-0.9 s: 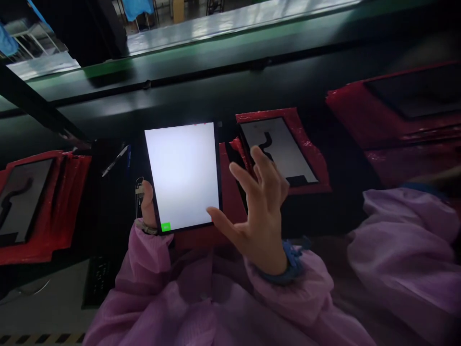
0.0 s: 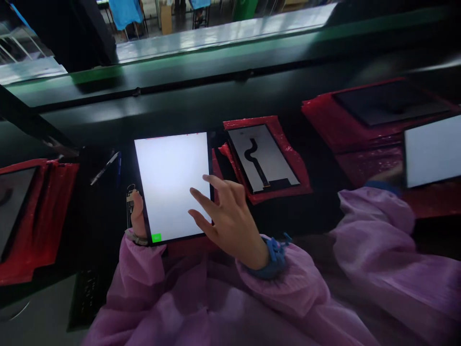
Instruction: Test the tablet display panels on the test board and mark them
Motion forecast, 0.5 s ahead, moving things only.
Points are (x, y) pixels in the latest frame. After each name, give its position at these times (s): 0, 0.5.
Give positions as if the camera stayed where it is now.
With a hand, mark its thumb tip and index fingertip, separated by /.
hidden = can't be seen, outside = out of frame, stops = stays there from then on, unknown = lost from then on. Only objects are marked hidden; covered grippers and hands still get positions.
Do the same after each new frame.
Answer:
right hand: (195, 208)/(194, 190) (216, 136)/(216, 139)

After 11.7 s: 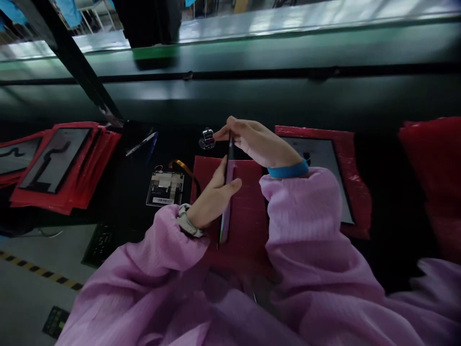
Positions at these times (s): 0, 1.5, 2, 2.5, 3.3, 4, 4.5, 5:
tablet display panel with flex cable: (226, 192) (265, 200) (229, 189) (225, 190) (225, 190) (225, 190) (224, 190) (233, 180)
red bubble-wrap sleeve: (234, 211) (234, 211) (234, 211) (234, 211) (234, 211) (234, 211) (224, 194) (235, 181)
left hand: (240, 178)/(235, 151) (197, 231)/(202, 213) (189, 197)/(198, 189) (196, 164)/(200, 157) (192, 178)/(194, 174) (193, 174)/(191, 180) (210, 204)/(212, 180) (210, 211)/(186, 174)
right hand: (221, 119)/(217, 137) (271, 146)/(270, 137) (247, 148)/(248, 144) (205, 165)/(214, 170) (196, 176)/(196, 180) (195, 176)/(198, 181) (240, 148)/(235, 147) (288, 128)/(275, 131)

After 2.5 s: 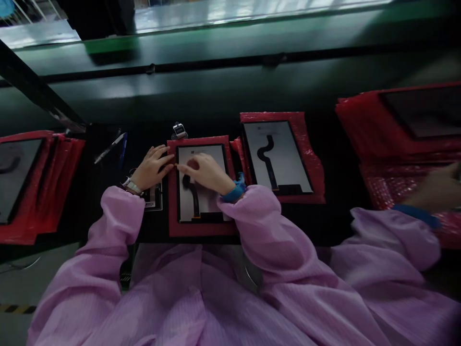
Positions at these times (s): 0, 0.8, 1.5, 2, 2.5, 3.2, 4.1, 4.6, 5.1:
tablet display panel with flex cable: (203, 185) (203, 185) (203, 185) (204, 184) (209, 174) (55, 169) (9, 180) stops
red bubble-wrap sleeve: (202, 187) (202, 187) (202, 187) (204, 188) (207, 175) (54, 171) (16, 186) stops
left hand: (172, 164)/(175, 156) (169, 179)/(171, 174) (170, 175)/(170, 180) (191, 202)/(189, 178) (191, 209)/(162, 176) (35, 195)/(30, 198) unknown
right hand: (181, 163)/(190, 166) (173, 176)/(174, 180) (172, 176)/(176, 181) (212, 142)/(207, 140) (248, 118)/(238, 122) (190, 154)/(186, 156) (183, 158)/(179, 160) (186, 157)/(181, 159) (212, 170)/(206, 166)

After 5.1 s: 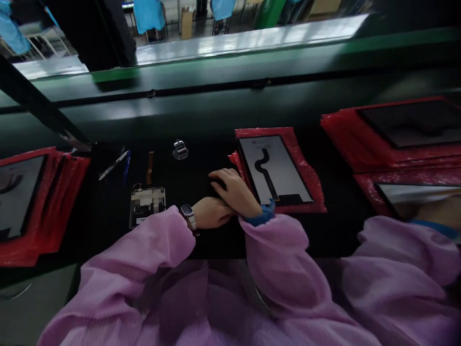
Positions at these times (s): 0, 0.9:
left hand: (229, 216)/(231, 216) (245, 215)/(243, 214)
right hand: (215, 183)/(208, 179) (250, 230)/(251, 230)

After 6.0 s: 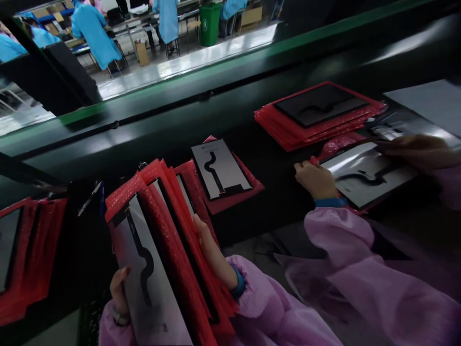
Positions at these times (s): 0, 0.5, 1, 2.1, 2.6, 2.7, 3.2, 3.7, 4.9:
stack of display panels in red sleeves: (166, 259) (155, 250) (182, 258) (197, 196) (211, 168) (214, 161) (230, 165) stops
right hand: (192, 213)/(166, 220) (195, 244)/(183, 251) (202, 202)/(191, 214) (239, 216)/(224, 199) (237, 193)/(233, 187) (232, 186)/(230, 180) (225, 205)/(238, 199) (209, 205)/(195, 193) (188, 228)/(187, 217)

